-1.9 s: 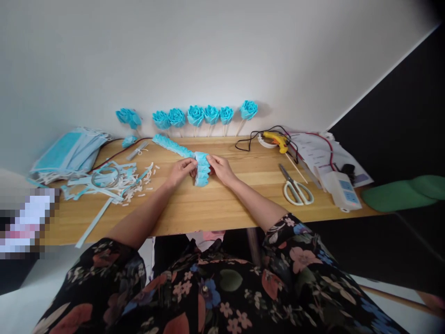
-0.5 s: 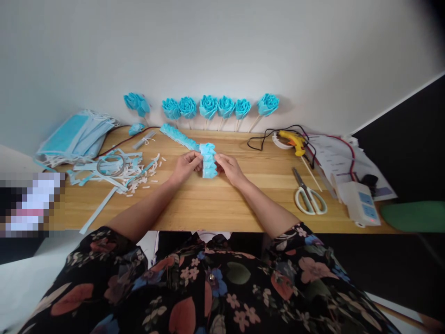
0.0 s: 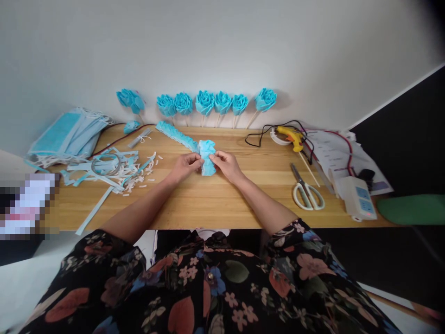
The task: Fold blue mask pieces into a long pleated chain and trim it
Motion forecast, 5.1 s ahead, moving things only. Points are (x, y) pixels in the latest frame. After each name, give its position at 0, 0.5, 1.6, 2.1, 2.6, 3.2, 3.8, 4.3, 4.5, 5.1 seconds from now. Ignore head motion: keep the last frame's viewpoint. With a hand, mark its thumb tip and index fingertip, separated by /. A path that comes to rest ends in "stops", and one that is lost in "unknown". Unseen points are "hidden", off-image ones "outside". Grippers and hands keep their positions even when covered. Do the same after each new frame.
left hand: (207, 160)/(200, 166) (203, 155)/(199, 165) (204, 157)/(199, 165) (203, 156)/(196, 161) (201, 154)/(198, 164) (205, 162)/(200, 166) (204, 161)/(198, 164) (205, 162)/(199, 166) (204, 158)/(200, 168) (198, 153)/(198, 154)
right hand: (209, 155)/(214, 164) (207, 158)/(214, 166) (209, 157)/(213, 164) (212, 152)/(210, 163) (208, 158)/(212, 163) (209, 156)/(213, 164) (212, 154)/(212, 164) (212, 153)/(213, 164) (211, 154)/(214, 163) (209, 158)/(208, 172)

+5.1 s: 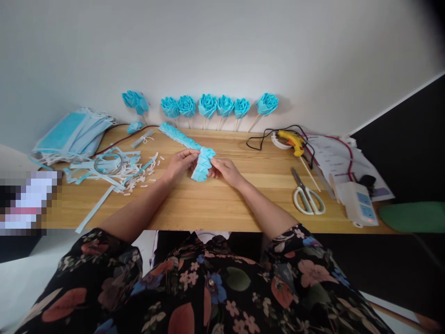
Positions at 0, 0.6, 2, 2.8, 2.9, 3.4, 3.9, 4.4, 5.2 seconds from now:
blue pleated mask chain: (202, 151) (204, 153) (204, 155) (204, 155) (204, 155) (204, 155) (204, 155) (201, 149) (211, 155)
left hand: (200, 154)/(200, 156) (203, 154)/(200, 166) (205, 160)/(200, 168) (206, 161)/(199, 169) (207, 162)/(200, 169) (207, 163)/(199, 169) (201, 154)/(199, 168) (197, 150)/(198, 156) (207, 165)/(209, 166)
right hand: (211, 159)/(209, 173) (211, 159)/(212, 167) (207, 164)/(210, 168) (206, 166)/(209, 169) (206, 165)/(210, 169) (208, 163)/(211, 168) (208, 163)/(211, 169) (204, 170)/(210, 175) (214, 155)/(213, 159)

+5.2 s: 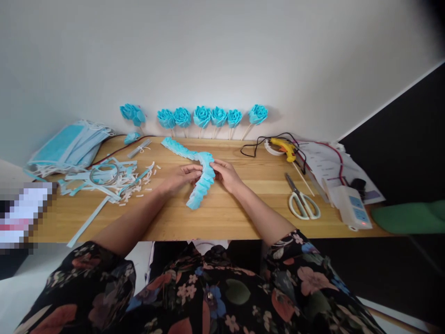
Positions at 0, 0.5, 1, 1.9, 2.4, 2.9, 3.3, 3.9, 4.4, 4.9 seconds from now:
blue pleated mask chain: (207, 163) (201, 168) (184, 159) (194, 156) (216, 175) (219, 173) (215, 176) (217, 180) (224, 162) (230, 165)
left hand: (202, 173)/(205, 174) (184, 150)/(195, 157) (176, 130)/(177, 126) (193, 137)/(196, 124) (215, 175)/(222, 167) (202, 154)/(208, 159) (203, 154)/(207, 158) (206, 158)/(205, 164) (206, 163)/(214, 169) (213, 183)/(231, 178)
right hand: (209, 163)/(208, 166) (206, 173)/(202, 171) (205, 172)/(191, 173) (214, 155)/(199, 168) (232, 144)/(210, 154) (222, 154)/(216, 148) (213, 163)/(208, 156) (214, 161)/(211, 159) (244, 131)/(242, 132) (239, 113)/(239, 115)

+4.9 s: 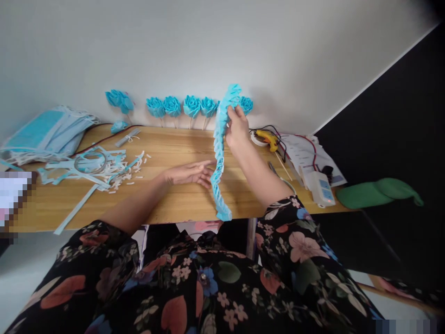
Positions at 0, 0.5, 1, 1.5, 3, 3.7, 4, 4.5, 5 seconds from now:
blue pleated mask chain: (219, 153) (215, 151) (206, 151) (208, 159) (204, 179) (204, 180) stops
left hand: (204, 167)/(220, 164) (204, 167)/(215, 166) (203, 170)/(219, 169) (207, 172)/(221, 173) (192, 146)/(187, 153) (195, 147)/(193, 152) (193, 145)/(189, 153) (196, 147)/(192, 150) (196, 151)/(193, 154)
right hand: (228, 103)/(227, 105) (211, 99)/(210, 96) (190, 102)/(191, 99) (199, 110)/(201, 106) (197, 146)/(197, 146) (199, 144)/(201, 149) stops

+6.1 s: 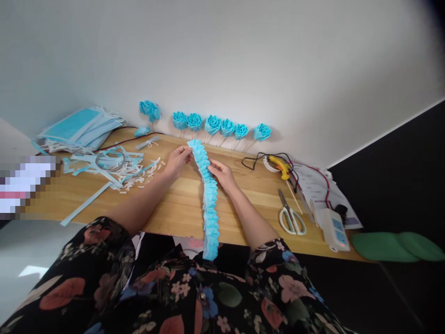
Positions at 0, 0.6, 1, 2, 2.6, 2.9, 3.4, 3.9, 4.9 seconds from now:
left hand: (193, 148)/(191, 154) (199, 151)/(197, 158) (210, 167)/(205, 169) (207, 163)/(202, 166) (207, 161)/(205, 165) (208, 164)/(205, 168) (208, 162)/(204, 167) (209, 164)/(207, 159) (208, 163)/(203, 167)
right hand: (208, 167)/(206, 160) (209, 165)/(208, 161) (213, 162)/(212, 159) (217, 160)/(209, 161) (214, 162)/(212, 158) (215, 161)/(213, 161) (213, 162)/(213, 165) (212, 163)/(214, 167) (221, 157)/(211, 158)

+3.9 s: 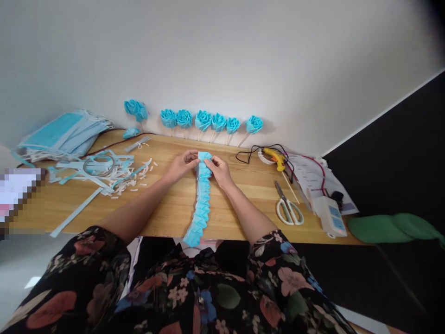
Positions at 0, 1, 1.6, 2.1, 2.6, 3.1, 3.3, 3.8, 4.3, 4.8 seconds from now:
blue pleated mask chain: (203, 193) (203, 194) (203, 184) (200, 183) (200, 186) (202, 188) (202, 187) (197, 186) (197, 186) (207, 179)
left hand: (201, 161)/(200, 157) (201, 160)/(196, 164) (180, 144)/(180, 148) (172, 140)/(178, 140) (183, 146)/(183, 138) (191, 157)/(185, 138) (191, 155)/(185, 136) (187, 152)/(180, 133) (185, 149)/(182, 135) (180, 142)/(183, 140)
right hand: (205, 160)/(207, 164) (213, 154)/(204, 155) (211, 155)/(203, 152) (205, 159)/(200, 154) (205, 158)/(201, 153) (207, 157)/(202, 151) (208, 156)/(203, 151) (199, 167)/(199, 153) (197, 172)/(198, 155) (205, 166)/(204, 154)

